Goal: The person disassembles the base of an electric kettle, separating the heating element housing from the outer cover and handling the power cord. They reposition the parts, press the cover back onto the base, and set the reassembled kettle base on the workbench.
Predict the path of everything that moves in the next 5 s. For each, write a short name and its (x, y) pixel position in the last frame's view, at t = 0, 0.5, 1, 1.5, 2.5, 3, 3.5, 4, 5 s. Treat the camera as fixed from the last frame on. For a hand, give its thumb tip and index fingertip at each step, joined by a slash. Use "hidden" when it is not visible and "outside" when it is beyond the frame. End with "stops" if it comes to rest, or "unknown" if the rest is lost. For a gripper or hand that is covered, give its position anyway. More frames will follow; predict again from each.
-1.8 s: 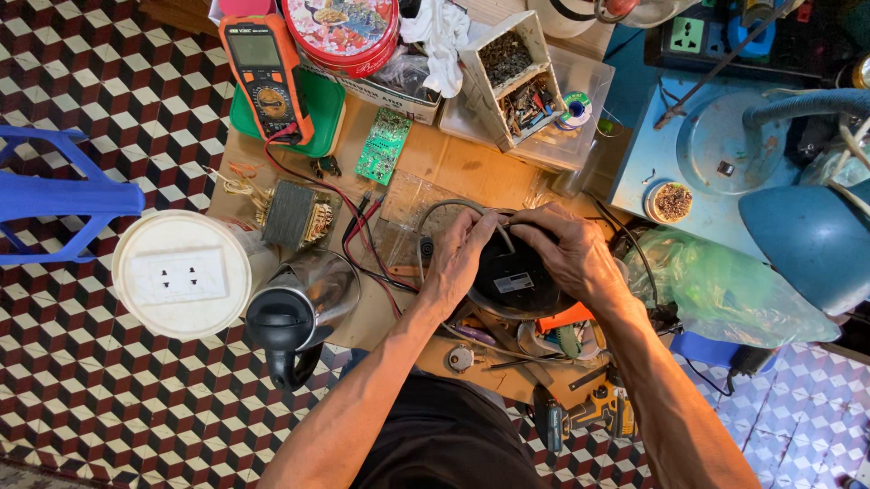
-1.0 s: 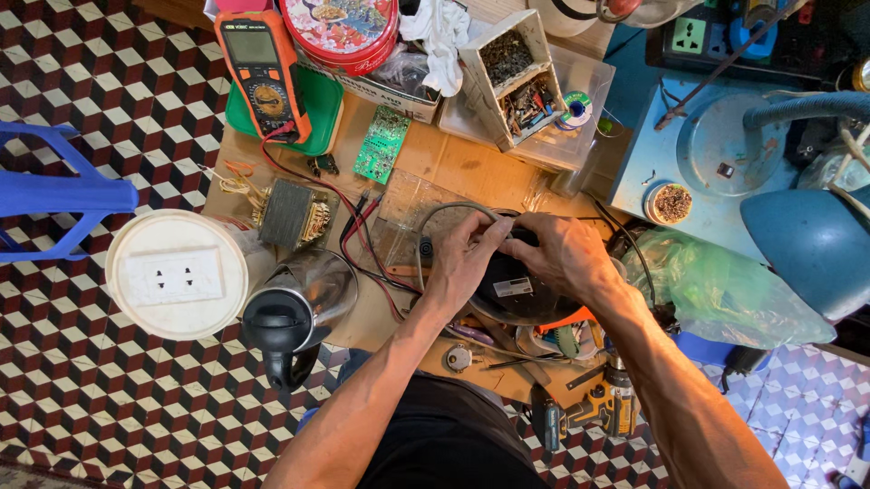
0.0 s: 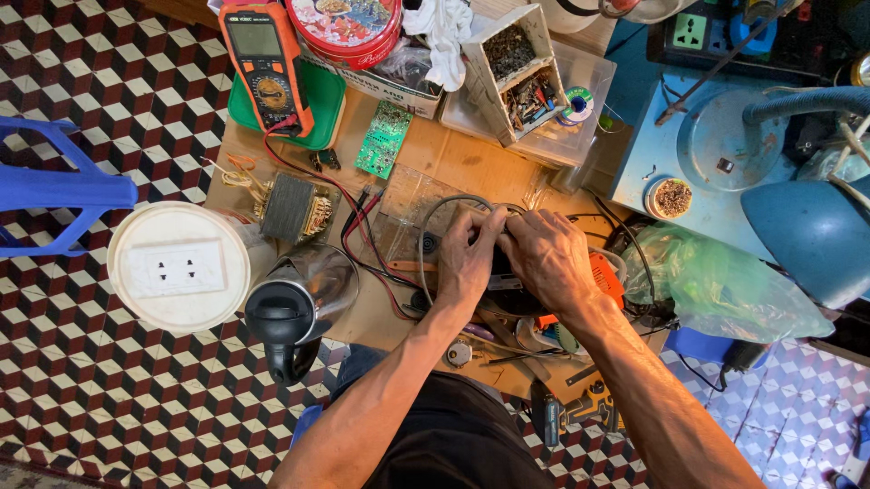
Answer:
round black kettle base with power cord: (511, 269) (510, 269) (511, 268) (521, 241) (507, 241) (503, 238) (523, 270) stops
left hand: (503, 212)/(495, 231) (498, 209)/(493, 224) (493, 218)/(497, 226) (473, 220)/(471, 207) (461, 276)/(510, 244) (465, 238)/(481, 211) (500, 246)/(514, 247) (500, 256)/(507, 248) (518, 285)/(521, 277)
right hand: (501, 239)/(515, 234) (499, 234)/(509, 230) (494, 230)/(524, 225) (580, 272)/(583, 265) (559, 263)/(548, 252) (606, 308)/(567, 262) (557, 302)/(549, 281) (558, 296)/(555, 281) (555, 292)/(549, 284)

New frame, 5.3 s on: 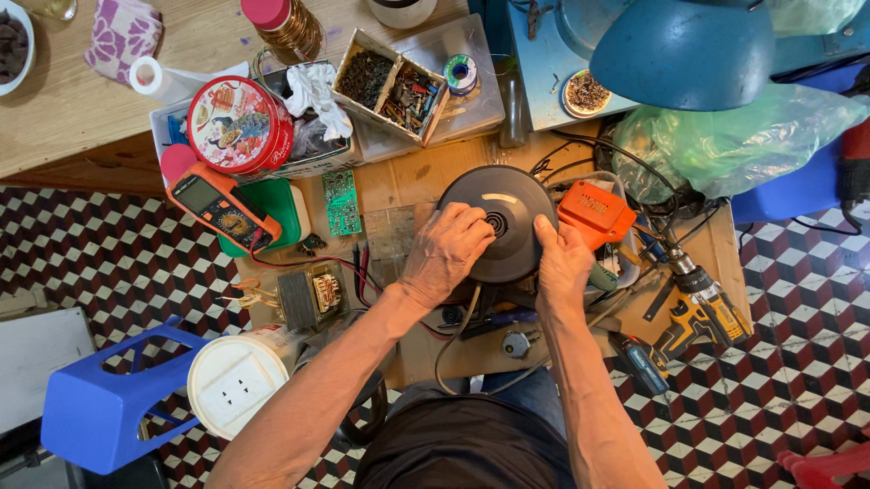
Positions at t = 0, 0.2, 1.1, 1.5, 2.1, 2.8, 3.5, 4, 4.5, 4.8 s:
round black kettle base with power cord: (495, 224) (489, 226) (491, 231) (491, 232) (495, 234) (495, 233) (495, 233) (494, 235) (493, 241) (498, 242)
left hand: (491, 242)/(488, 231) (485, 247)/(484, 236) (493, 247)/(489, 223) (492, 249)/(489, 222) (494, 252)/(490, 225) (497, 254)/(494, 228) (490, 255)/(480, 209) (493, 252)/(490, 229) (495, 257)/(488, 234) (500, 258)/(494, 233)
right hand: (541, 219)/(537, 218) (531, 218)/(544, 226) (529, 225)/(547, 240) (526, 227)/(545, 242) (533, 230)/(544, 247) (535, 229)/(547, 249) (534, 231)/(544, 249) (534, 233)/(545, 252) (532, 236)/(548, 261) (540, 237)/(551, 259)

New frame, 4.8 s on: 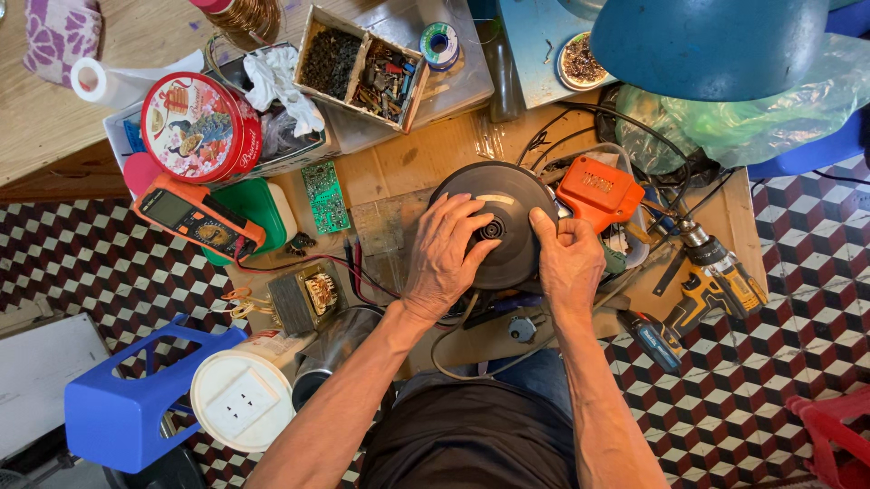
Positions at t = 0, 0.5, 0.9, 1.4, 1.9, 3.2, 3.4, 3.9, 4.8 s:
round black kettle base with power cord: (493, 225) (504, 224) (504, 224) (500, 225) (500, 224) (501, 199) (499, 194) (495, 182) (487, 182)
left hand: (497, 243)/(488, 217) (509, 240)/(497, 214) (509, 241)/(496, 215) (504, 249)/(491, 203) (502, 251)/(491, 203) (484, 186)/(493, 179) (484, 178)/(484, 169) (478, 177)/(477, 166) (449, 164)/(455, 155)
right hand: (538, 215)/(552, 237) (554, 204)/(557, 209) (551, 200)/(551, 202) (548, 199)/(550, 207) (548, 200)/(547, 206) (547, 177)/(535, 166) (539, 166)/(532, 150) (492, 206)/(523, 170) (565, 190)/(588, 162)

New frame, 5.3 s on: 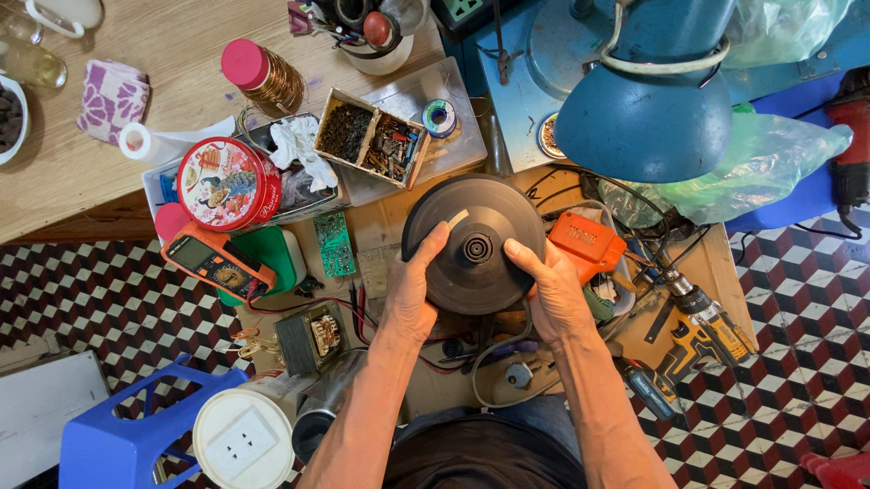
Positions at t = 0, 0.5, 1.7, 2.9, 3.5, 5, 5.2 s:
round black kettle base with power cord: (474, 244) (480, 249) (478, 250) (472, 259) (468, 260) (529, 289) (527, 289)
left hand: (439, 231)/(445, 221) (449, 236)/(453, 230) (451, 250)/(453, 239) (449, 249)/(448, 240) (443, 250)/(450, 240) (504, 335)/(491, 257) (481, 311)/(468, 244)
right hand: (513, 246)/(504, 227) (517, 248)/(508, 233) (514, 250)/(511, 230) (468, 269)/(486, 250) (466, 272)/(482, 248) (557, 303)/(536, 293) (549, 311)/(535, 299)

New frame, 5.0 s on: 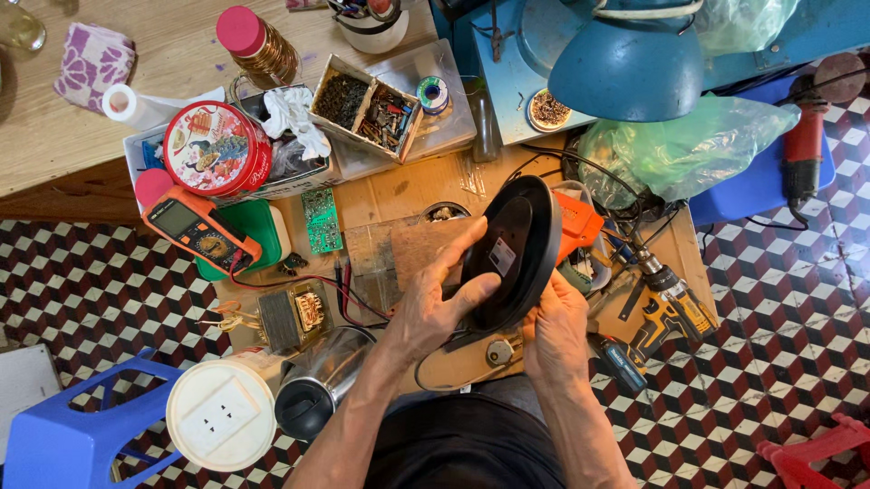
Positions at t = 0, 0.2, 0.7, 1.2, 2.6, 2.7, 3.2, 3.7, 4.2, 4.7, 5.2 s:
round black kettle base with power cord: (514, 253) (512, 255) (545, 257) (562, 249) (536, 251) (536, 250) (541, 246) (542, 247) (480, 251) stops
left hand: (493, 283)/(479, 223) (471, 267)/(457, 212) (485, 264)/(491, 241) (496, 326)/(504, 315) (492, 335)/(472, 294) (491, 325)/(473, 291) (491, 314)/(488, 309) (478, 317)/(466, 296) (499, 285)/(458, 210) (499, 292)/(453, 214) (506, 295)/(467, 226)
right hand: (539, 269)/(520, 262) (531, 278)/(518, 269) (574, 268)/(540, 255) (593, 261)/(556, 244) (560, 268)/(530, 249) (560, 266)/(532, 248) (563, 267)/(536, 245) (573, 265)/(539, 240) (508, 260)/(490, 245) (496, 262)/(485, 237) (513, 260)/(490, 240)

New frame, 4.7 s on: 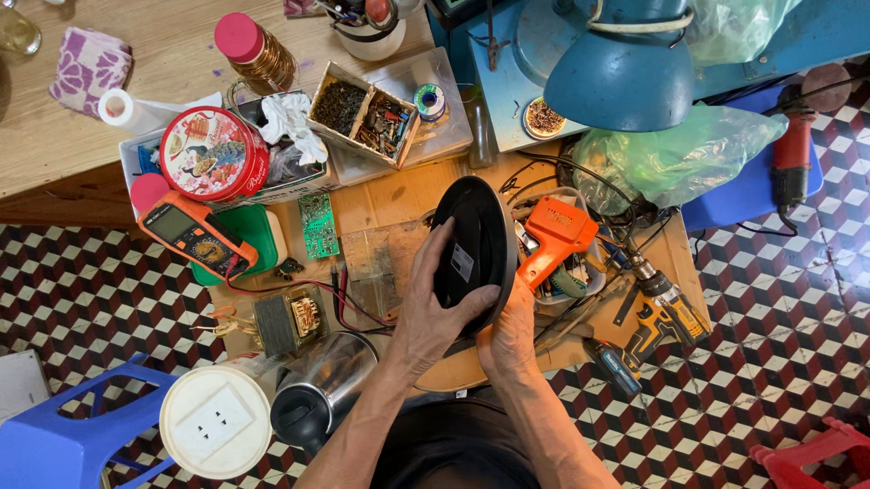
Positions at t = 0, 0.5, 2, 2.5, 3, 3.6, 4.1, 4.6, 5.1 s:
round black kettle base with power cord: (473, 255) (472, 256) (496, 194) (482, 208) (483, 215) (480, 216) stops
left hand: (495, 299)/(450, 221) (503, 301)/(463, 232) (543, 222)/(489, 164) (530, 234)/(470, 172) (527, 238)/(476, 175) (519, 246)/(491, 190) (512, 238)/(480, 186) (514, 241)/(485, 187) (516, 242)/(487, 187)
right hand: (493, 268)/(482, 243) (509, 266)/(486, 246) (526, 170)/(487, 168) (511, 189)/(475, 189) (511, 197)/(477, 200) (539, 184)/(492, 188) (505, 216)/(498, 197) stops

